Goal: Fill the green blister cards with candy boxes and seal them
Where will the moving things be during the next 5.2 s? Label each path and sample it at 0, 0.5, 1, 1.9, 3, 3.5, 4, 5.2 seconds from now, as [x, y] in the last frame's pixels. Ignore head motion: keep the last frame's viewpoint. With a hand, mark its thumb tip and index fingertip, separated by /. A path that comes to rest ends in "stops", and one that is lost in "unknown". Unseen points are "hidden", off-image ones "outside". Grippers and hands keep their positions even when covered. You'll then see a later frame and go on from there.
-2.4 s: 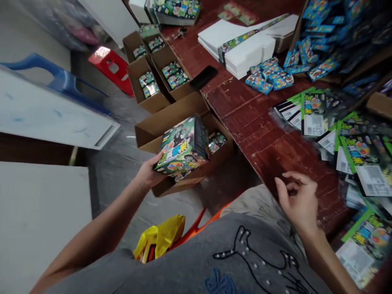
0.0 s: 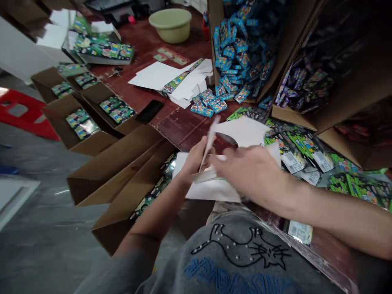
folding display box with white interior: [224, 163] [221, 172] [223, 175] [222, 179] [188, 134] [174, 113] [175, 103] [175, 103]
bunch of blue candy boxes: [208, 104] [208, 104] [208, 104] [208, 104] [208, 104] [208, 104] [213, 108] [221, 127]
pile of green blister cards: [248, 116] [248, 116] [248, 116] [248, 116] [248, 116] [239, 130] [250, 137] [248, 143]
left hand: [209, 138]/[213, 139] [196, 148]/[204, 145] [205, 170]/[188, 150] [202, 182]/[198, 175] [161, 185]/[166, 165] [194, 150]/[194, 134] [214, 92]/[209, 90] [214, 124]/[225, 109]
right hand: [230, 165]/[224, 165] [215, 176]/[217, 178] [253, 173]/[238, 156] [227, 176]/[228, 163] [226, 159]/[226, 154] [224, 121]/[221, 116] [237, 135]/[234, 134] [229, 135]/[232, 112]

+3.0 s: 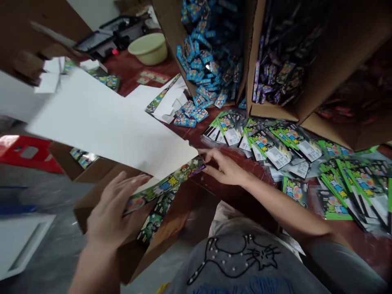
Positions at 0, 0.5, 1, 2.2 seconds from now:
folding display box with white interior: [153, 155] [151, 133] [148, 124] [148, 124]
bunch of blue candy boxes: [191, 114] [191, 114] [196, 116] [206, 134]
pile of green blister cards: [225, 128] [223, 133] [235, 139] [235, 144]
left hand: [140, 207]/[135, 190] [180, 163]/[176, 147] [192, 101]/[188, 100] [198, 132]/[207, 115]
right hand: [201, 169]/[202, 164] [206, 127]/[204, 122] [221, 139]/[220, 138] [215, 140]/[213, 117]

